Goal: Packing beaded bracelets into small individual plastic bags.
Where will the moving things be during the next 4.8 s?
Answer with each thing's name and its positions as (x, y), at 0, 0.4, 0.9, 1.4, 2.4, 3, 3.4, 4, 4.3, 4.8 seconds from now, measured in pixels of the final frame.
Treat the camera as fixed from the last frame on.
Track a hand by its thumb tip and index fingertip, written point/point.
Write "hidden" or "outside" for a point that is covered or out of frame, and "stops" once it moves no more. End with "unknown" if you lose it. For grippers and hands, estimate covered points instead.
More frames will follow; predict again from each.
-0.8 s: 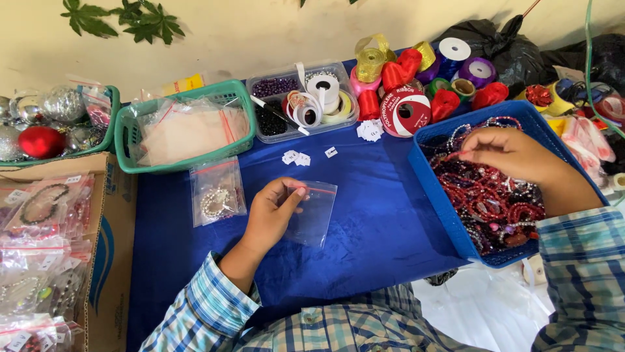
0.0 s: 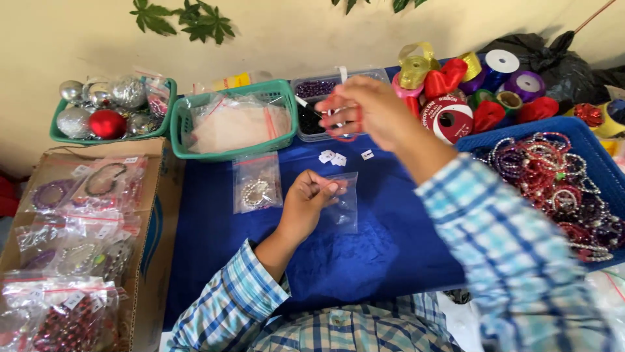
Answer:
clear plastic zip bag: (338, 201) (334, 209) (333, 211) (336, 206) (335, 210) (331, 202) (327, 195) (334, 196) stops
red beaded bracelet: (341, 117) (347, 156) (338, 171) (349, 170) (341, 179) (331, 192) (327, 198) (335, 206) stops
left hand: (334, 185)/(327, 186) (336, 188)/(324, 176) (339, 189)/(327, 174) (333, 182)/(331, 170) (321, 173)/(334, 167) (320, 173)/(330, 160) (311, 167)/(321, 152) (325, 176)/(328, 172) stops
right hand: (342, 89)/(336, 97) (364, 129)/(356, 138) (350, 154)/(343, 158) (365, 154)/(351, 153) (353, 164)/(347, 163) (337, 175)/(338, 168) (336, 178)/(341, 176) (338, 174)/(338, 168) stops

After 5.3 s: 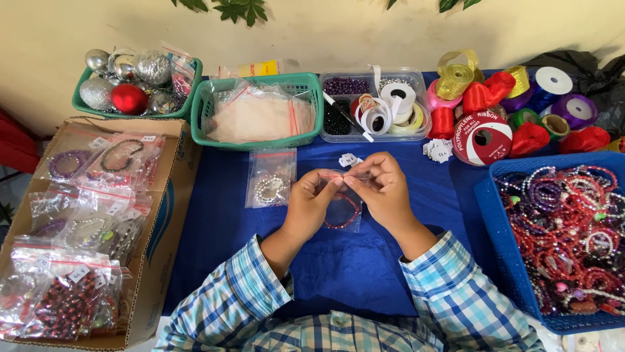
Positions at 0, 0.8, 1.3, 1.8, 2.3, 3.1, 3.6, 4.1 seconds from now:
clear plastic zip bag: (341, 201) (341, 207) (342, 203) (221, 183) (223, 185) (244, 192) hidden hidden
red beaded bracelet: (339, 211) (339, 216) (338, 216) (221, 196) (223, 195) (241, 200) hidden hidden
left hand: (338, 181)/(342, 178) (340, 181)/(342, 178) (342, 209)/(332, 184) (220, 185)/(200, 165) (246, 195)/(233, 176) (256, 127)/(249, 112) (273, 129)/(264, 106) (256, 105)/(257, 102)
right hand: (350, 179)/(360, 168) (348, 182)/(360, 167) (363, 169)/(371, 161) (360, 169)/(371, 160) (361, 168)/(371, 159) (360, 167)/(370, 161) stops

